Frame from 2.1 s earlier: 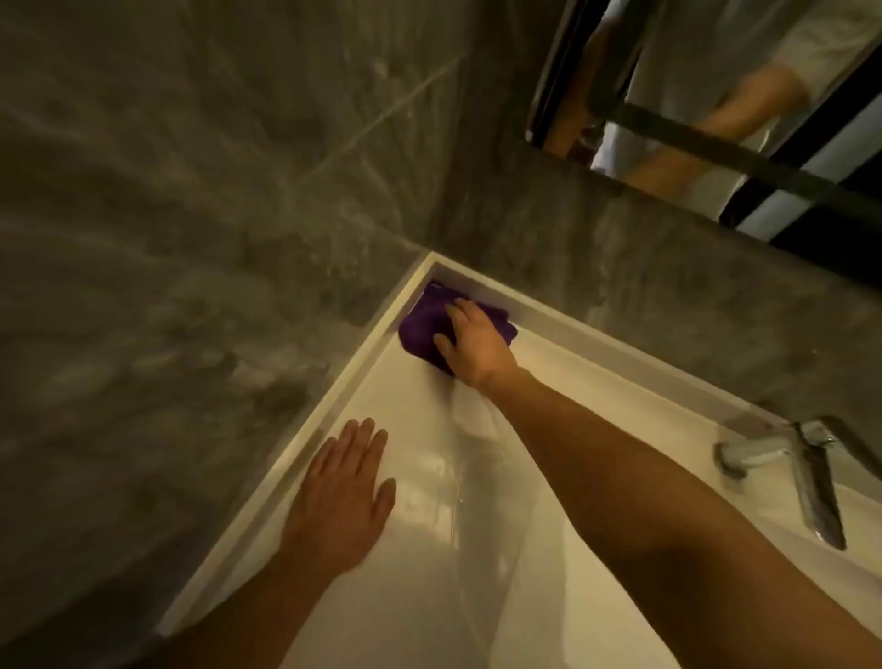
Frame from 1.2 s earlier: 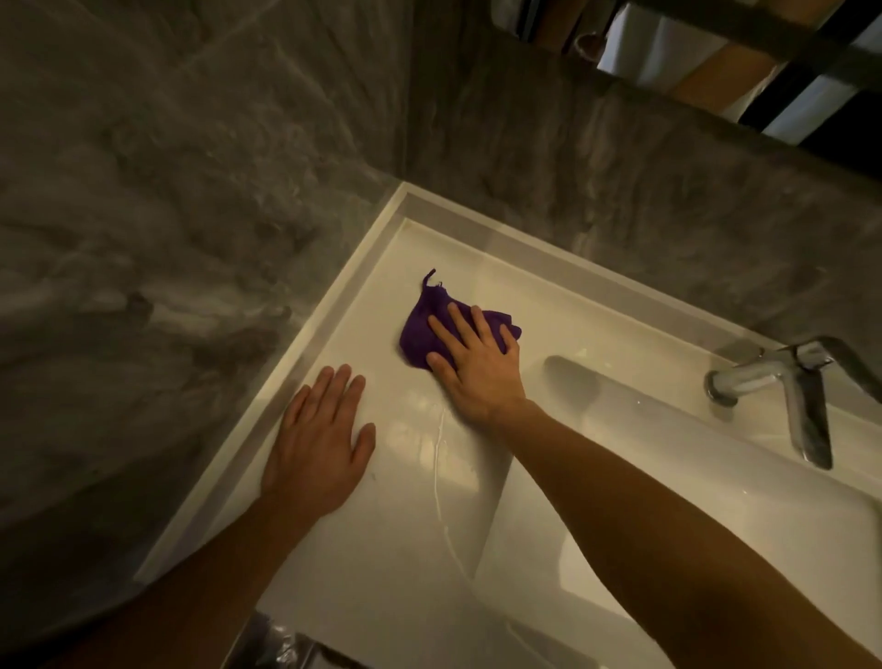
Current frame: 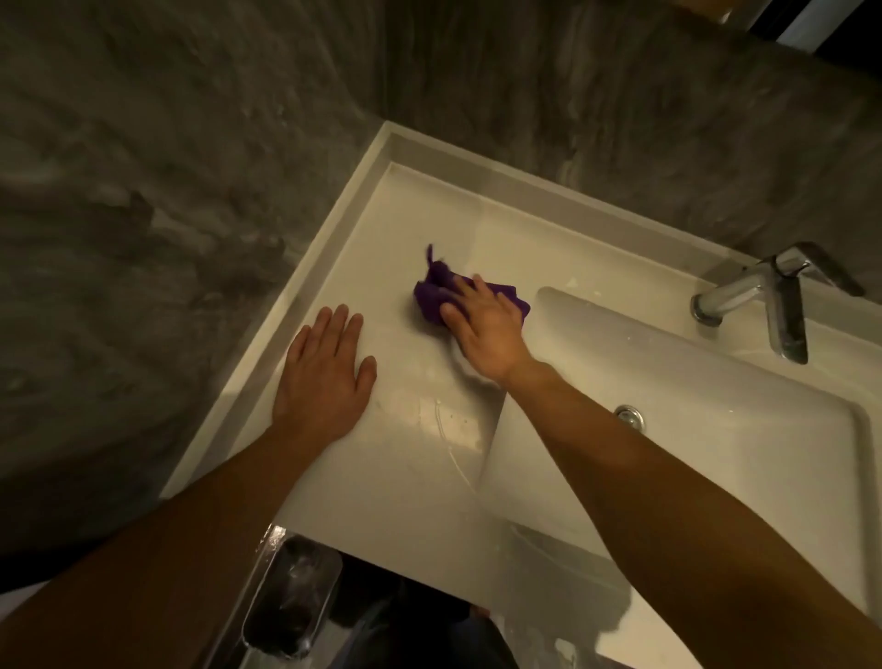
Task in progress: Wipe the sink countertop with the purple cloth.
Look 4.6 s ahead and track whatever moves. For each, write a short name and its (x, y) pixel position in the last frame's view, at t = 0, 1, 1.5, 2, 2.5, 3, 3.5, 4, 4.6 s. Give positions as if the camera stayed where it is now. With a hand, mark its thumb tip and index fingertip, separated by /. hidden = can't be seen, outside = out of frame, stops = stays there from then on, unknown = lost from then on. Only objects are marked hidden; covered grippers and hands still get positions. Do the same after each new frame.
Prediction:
purple cloth: (462, 295) (483, 535) (604, 548) (532, 554) (701, 624) (665, 599) outside outside outside
left hand: (367, 357)/(352, 316) (399, 434)/(385, 390) (419, 448)/(389, 398) (416, 451)/(389, 398) (418, 458)/(389, 401) (595, 580)/(565, 526) (588, 577)/(548, 537) outside/(777, 611) outside/(778, 608)
right hand: (447, 307)/(442, 291) (487, 573)/(464, 536) (605, 579)/(594, 531) (478, 552)/(514, 504) (668, 616)/(691, 579) (634, 583)/(659, 545) (780, 653)/(809, 617) outside outside/(881, 637)

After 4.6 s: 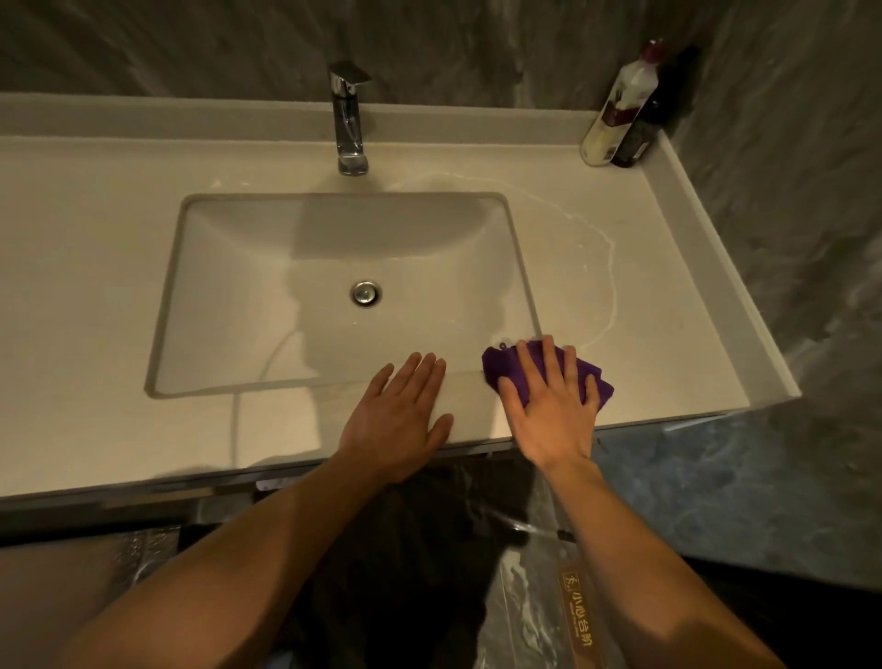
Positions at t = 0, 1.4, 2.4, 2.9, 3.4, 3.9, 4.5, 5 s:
purple cloth: (543, 374) (645, 311) (615, 230) (561, 192) (483, 167) (497, 162) (419, 159) (356, 181)
left hand: (450, 412)/(439, 359) (576, 340)/(565, 293) (459, 242)/(432, 222) (439, 224)/(415, 188) (444, 222)/(417, 185) (271, 183)/(236, 176) (203, 189)/(141, 180) (195, 191)/(145, 183)
right hand: (508, 379)/(526, 343) (621, 309)/(646, 294) (599, 230)/(616, 217) (543, 202)/(558, 184) (481, 170)/(479, 156) (482, 167)/(492, 154) (406, 170)/(415, 152) (351, 183)/(361, 186)

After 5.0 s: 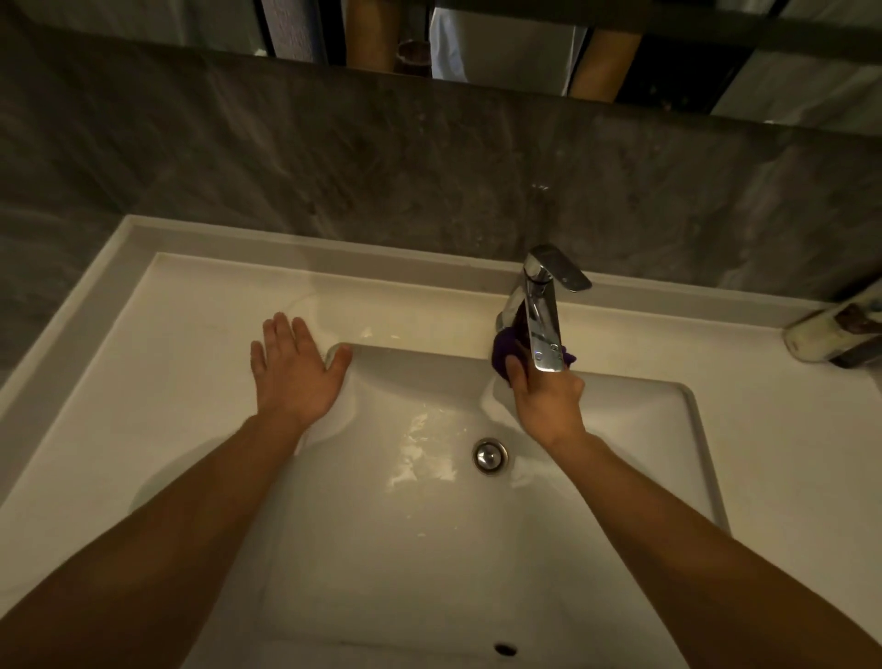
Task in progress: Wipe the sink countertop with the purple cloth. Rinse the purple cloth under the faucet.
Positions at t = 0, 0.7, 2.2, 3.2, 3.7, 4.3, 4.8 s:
purple cloth: (518, 352) (436, 314) (395, 338) (489, 444) (520, 426) (528, 437) (524, 452)
left hand: (344, 344)/(294, 321) (300, 380)/(256, 340) (285, 381)/(254, 341) (483, 436)/(497, 423) (508, 417)/(514, 407) (515, 424)/(527, 416) (490, 455)/(496, 439)
right hand: (515, 359)/(519, 354) (420, 323)/(428, 304) (388, 347)/(389, 326) (559, 426)/(536, 406) (579, 275)/(566, 313) (608, 359)/(593, 393) (545, 445)/(534, 425)

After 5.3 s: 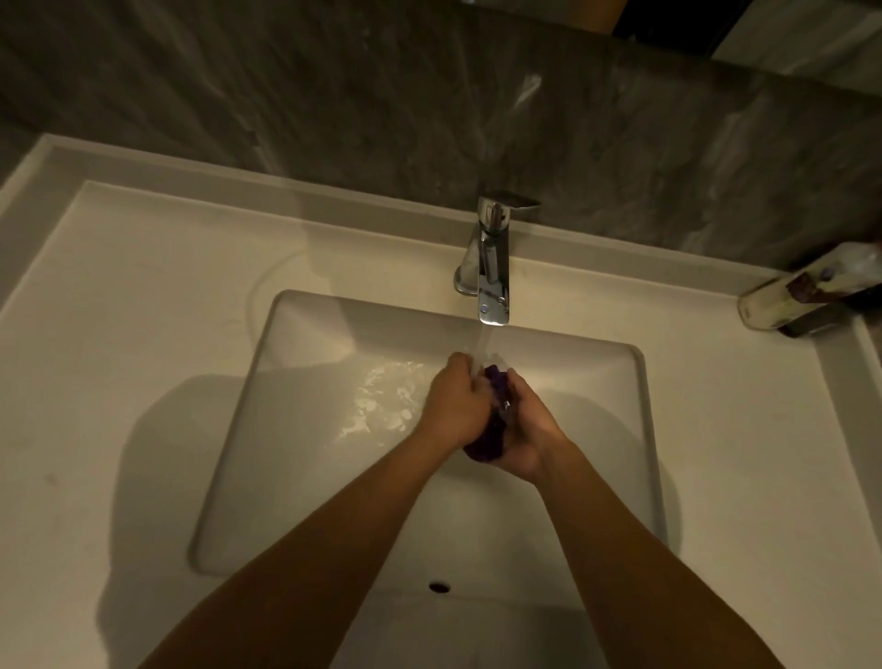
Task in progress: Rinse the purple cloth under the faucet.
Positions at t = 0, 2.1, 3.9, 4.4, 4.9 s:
purple cloth: (492, 414) (458, 406) (472, 430) (480, 413) (475, 409)
left hand: (481, 379)/(479, 378) (443, 338)/(447, 372) (499, 331)/(489, 362) (469, 347)/(456, 372) (510, 331)/(498, 352)

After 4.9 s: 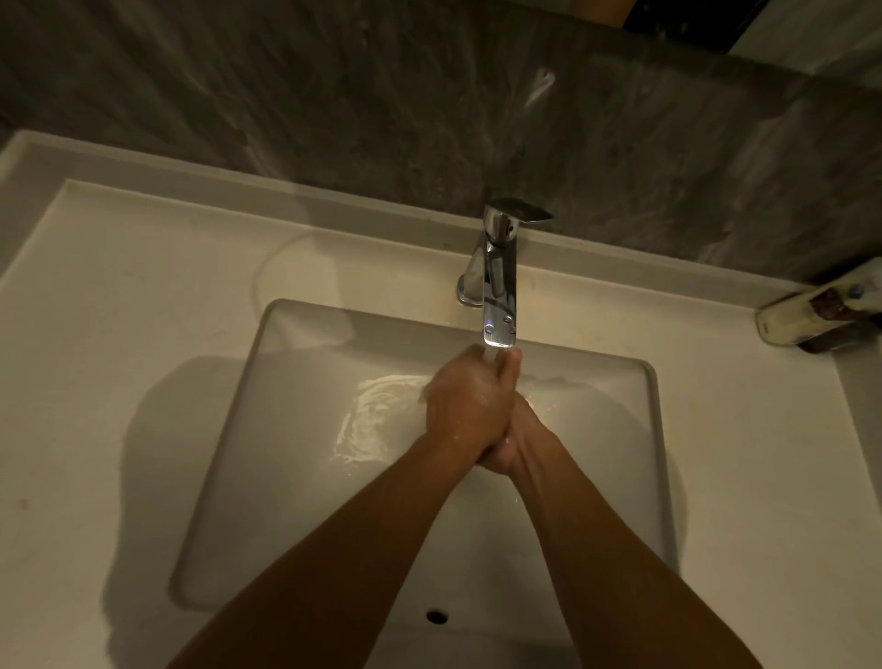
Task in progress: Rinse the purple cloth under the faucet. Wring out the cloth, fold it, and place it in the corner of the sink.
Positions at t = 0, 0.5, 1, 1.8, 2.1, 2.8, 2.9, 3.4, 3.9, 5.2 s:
purple cloth: (477, 428) (471, 424) (515, 386) (476, 425) (487, 423) (476, 421) (482, 431) (509, 484) (522, 467) (539, 494)
left hand: (515, 349)/(502, 370) (460, 346)/(445, 384) (529, 371)/(509, 385) (487, 398)/(489, 395) (487, 418)/(489, 393) (430, 367)/(482, 379) (451, 389)/(490, 391) (504, 465)/(549, 459) (552, 514)/(544, 502) (579, 504)/(591, 509)
right hand: (484, 371)/(460, 391) (494, 388)/(493, 394) (511, 369)/(475, 376) (503, 380)/(503, 384) (548, 348)/(549, 311) (540, 369)/(562, 328) (544, 407)/(528, 390) (509, 406)/(498, 396) (503, 376)/(513, 404) (528, 372)/(517, 370)

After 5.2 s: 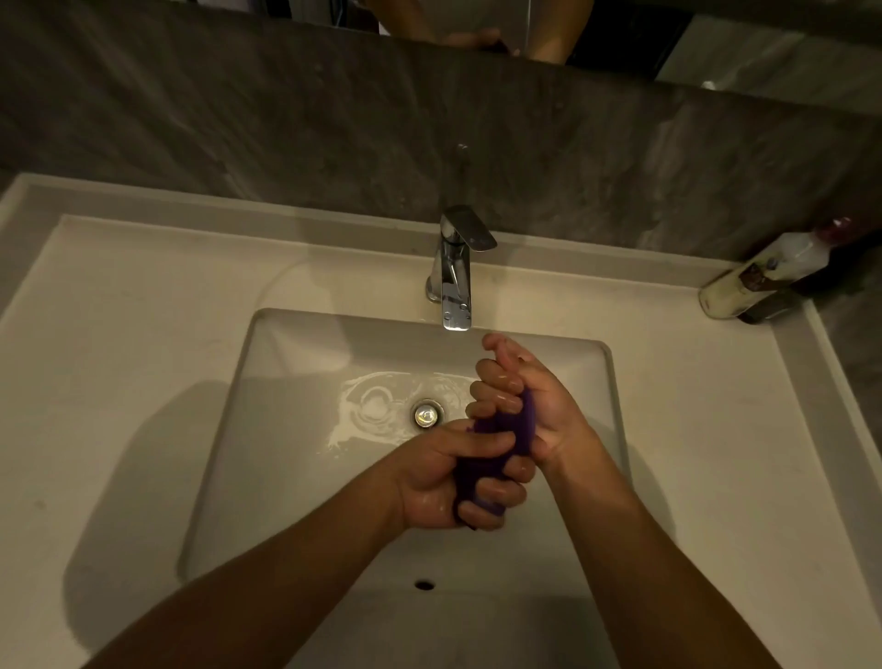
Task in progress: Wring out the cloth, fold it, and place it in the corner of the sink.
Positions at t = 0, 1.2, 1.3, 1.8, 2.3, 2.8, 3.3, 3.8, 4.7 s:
purple cloth: (493, 448) (475, 441) (477, 436) (471, 442) (462, 459) (428, 480) (318, 448) (130, 383) (112, 276)
left hand: (524, 449)/(537, 456) (464, 396)/(505, 450) unknown
right hand: (480, 348)/(472, 347) (500, 345)/(460, 362) (490, 349)/(467, 357) (452, 340)/(477, 378) (454, 410)/(457, 422) (435, 421)/(433, 420) (377, 436)/(363, 441) (127, 343)/(98, 332) (131, 254)/(144, 231)

